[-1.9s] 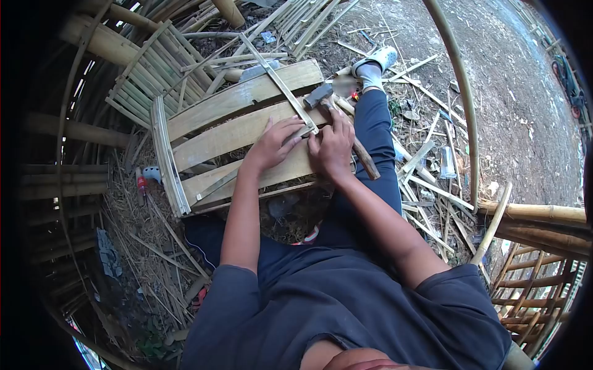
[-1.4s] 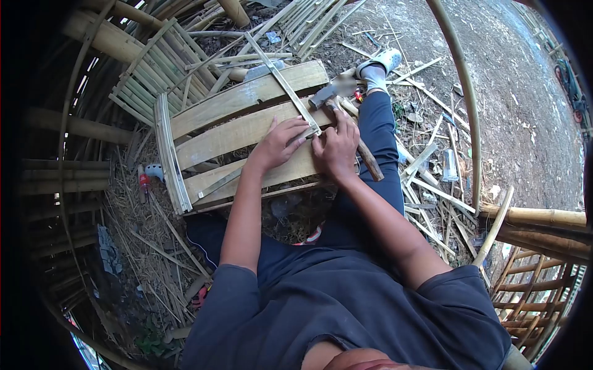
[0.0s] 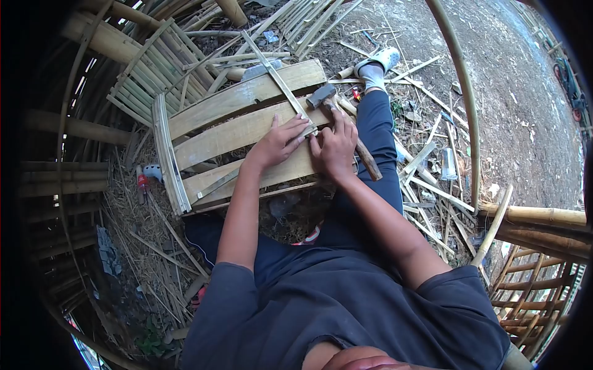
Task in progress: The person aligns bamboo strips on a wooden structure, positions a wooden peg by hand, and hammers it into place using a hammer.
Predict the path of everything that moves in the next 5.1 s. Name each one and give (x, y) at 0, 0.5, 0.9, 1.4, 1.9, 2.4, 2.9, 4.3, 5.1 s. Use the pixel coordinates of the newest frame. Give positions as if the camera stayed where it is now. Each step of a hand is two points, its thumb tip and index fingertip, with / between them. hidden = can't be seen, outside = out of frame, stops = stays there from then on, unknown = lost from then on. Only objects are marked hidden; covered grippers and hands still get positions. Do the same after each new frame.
hammer with wooden handle: (332, 105) (332, 105) (337, 116) (339, 129) (329, 137) (326, 145) (338, 128) (336, 145) (329, 153)
left hand: (301, 140)/(309, 124) (303, 140)/(311, 124) (302, 139)/(309, 124) (301, 141)/(310, 124) (302, 140)/(309, 122) (302, 142)/(309, 124) (302, 141)/(309, 123) (300, 139)/(308, 122) (291, 128)/(299, 114)
right hand: (312, 136)/(324, 135) (312, 137)/(324, 134) (345, 145)/(360, 143) (355, 154)/(372, 176) (345, 162)/(364, 186) (343, 167)/(364, 190) (353, 154)/(368, 178) (342, 167)/(347, 193) (340, 175)/(349, 200)

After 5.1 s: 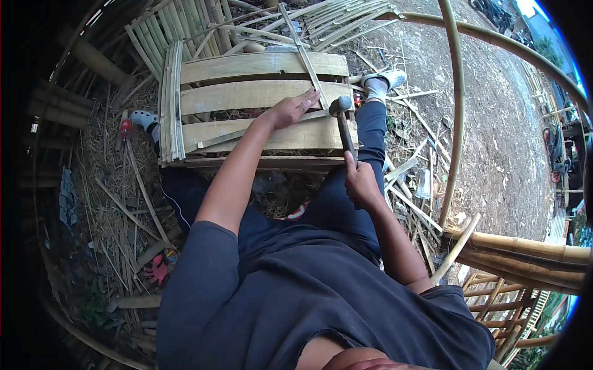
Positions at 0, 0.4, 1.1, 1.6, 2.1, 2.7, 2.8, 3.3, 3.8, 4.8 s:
hammer with wooden handle: (345, 131) (343, 136) (378, 137) (349, 138) (345, 138) (372, 133) (377, 127) (351, 119) (333, 88) (333, 88)
pale bamboo strip: (306, 60) (306, 61) (309, 67) (307, 66) (308, 69) (307, 68) (307, 68) (310, 51) (301, 36) (293, 36)
darker bamboo strip: (241, 134) (242, 134) (243, 137) (241, 138) (239, 138) (247, 137) (247, 135) (243, 124) (226, 117) (216, 120)
left hand: (311, 103)/(320, 95) (315, 115)/(321, 95) (308, 127)/(322, 114) (304, 111)/(315, 101) (304, 103)/(309, 92) (310, 133)/(316, 117) (309, 131)/(313, 118) (309, 110)/(307, 97) (293, 95)/(292, 81) (283, 94)/(284, 73)
right hand: (347, 155)/(349, 180) (349, 157)/(352, 180) (376, 159)/(377, 182) (348, 163)/(351, 187) (349, 163)/(354, 188) (372, 158)/(374, 184) (374, 150)/(374, 176) (347, 148)/(358, 153) (324, 95)/(333, 71) (317, 78)/(298, 94)

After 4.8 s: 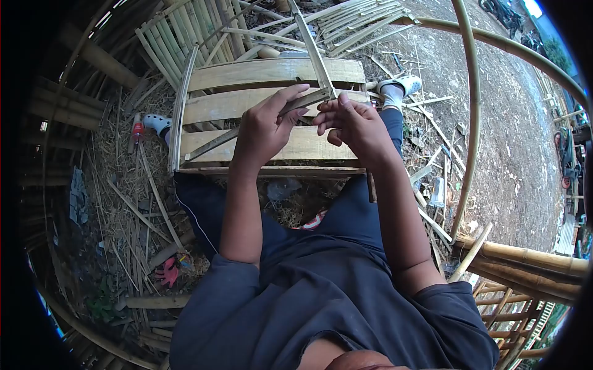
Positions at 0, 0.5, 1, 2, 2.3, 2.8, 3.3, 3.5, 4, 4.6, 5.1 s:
pale bamboo strip: (312, 47) (309, 48) (303, 52) (303, 51) (300, 49) (303, 51) (300, 47) (301, 49) (301, 55) (311, 81) (309, 80)
darker bamboo strip: (233, 134) (230, 135) (229, 136) (233, 138) (241, 141) (244, 139) (241, 139) (240, 140) (240, 144) (254, 149) (260, 154)
left hand: (303, 109)/(303, 86) (302, 110)/(298, 86) (299, 112)/(306, 90) (306, 120)/(310, 98) (309, 113)/(325, 94) (315, 119)/(325, 97) (312, 117)/(321, 90) (315, 115)/(320, 91) (314, 125)/(321, 105) (324, 139)/(327, 128) (312, 143)/(324, 133)
right hand: (338, 93)/(317, 107) (334, 91)/(319, 105) (326, 103)/(318, 117) (318, 117)/(327, 122) (315, 130)/(324, 127) (322, 132)/(325, 129) (315, 133)/(325, 117) (315, 126)/(324, 114) (321, 134)/(324, 130) (335, 153)/(333, 148) (393, 125)/(394, 126)

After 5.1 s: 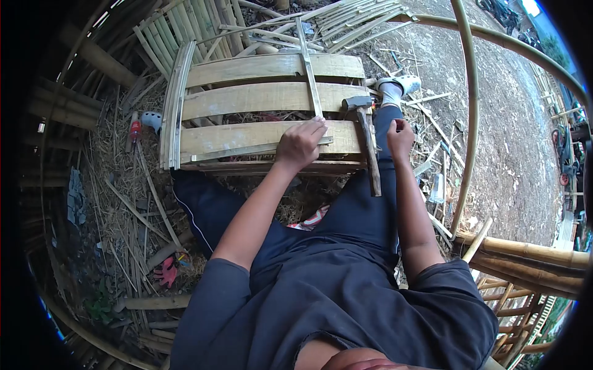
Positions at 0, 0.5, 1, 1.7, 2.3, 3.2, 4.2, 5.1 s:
right hand: (393, 120)/(394, 121) (389, 103)/(390, 99) (383, 100)/(382, 101) (391, 101)/(392, 101) (389, 100)/(390, 98) (349, 142)/(355, 135) (329, 142)/(334, 139) (334, 150)/(339, 148)

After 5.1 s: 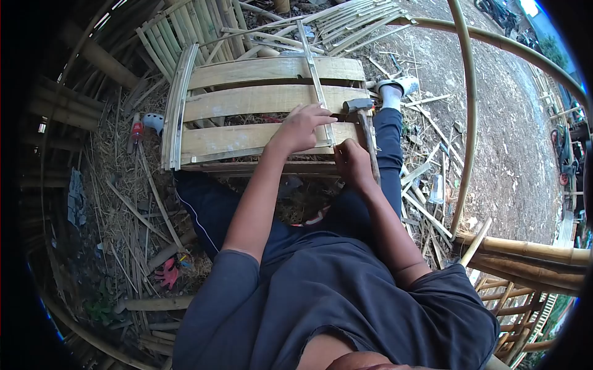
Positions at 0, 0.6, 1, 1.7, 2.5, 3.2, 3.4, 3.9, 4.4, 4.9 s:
pale bamboo strip: (316, 80) (316, 85) (315, 79) (318, 82) (312, 75) (305, 70) (303, 68) (302, 69) (299, 65) (297, 63)
darker bamboo strip: (256, 151) (256, 151) (256, 151) (248, 151) (250, 141) (252, 133) (253, 133) (252, 134) (244, 138) (244, 137)
left hand: (314, 135)/(334, 127) (324, 129)/(339, 128) (324, 126)/(343, 117) (306, 156)/(310, 135) (302, 132)/(300, 124) (303, 120)/(299, 115) (304, 122)/(299, 116) (301, 125)/(310, 112) (302, 123)/(323, 108) (303, 124)/(322, 110)
right hand: (335, 151)/(340, 149) (335, 157)/(341, 157) (346, 156)/(351, 156) (336, 168)/(337, 161) (330, 151)/(332, 145) (332, 148)/(330, 137) (331, 148)/(328, 136) (329, 152)/(327, 137) (331, 157)/(327, 140) (336, 118)/(340, 119)

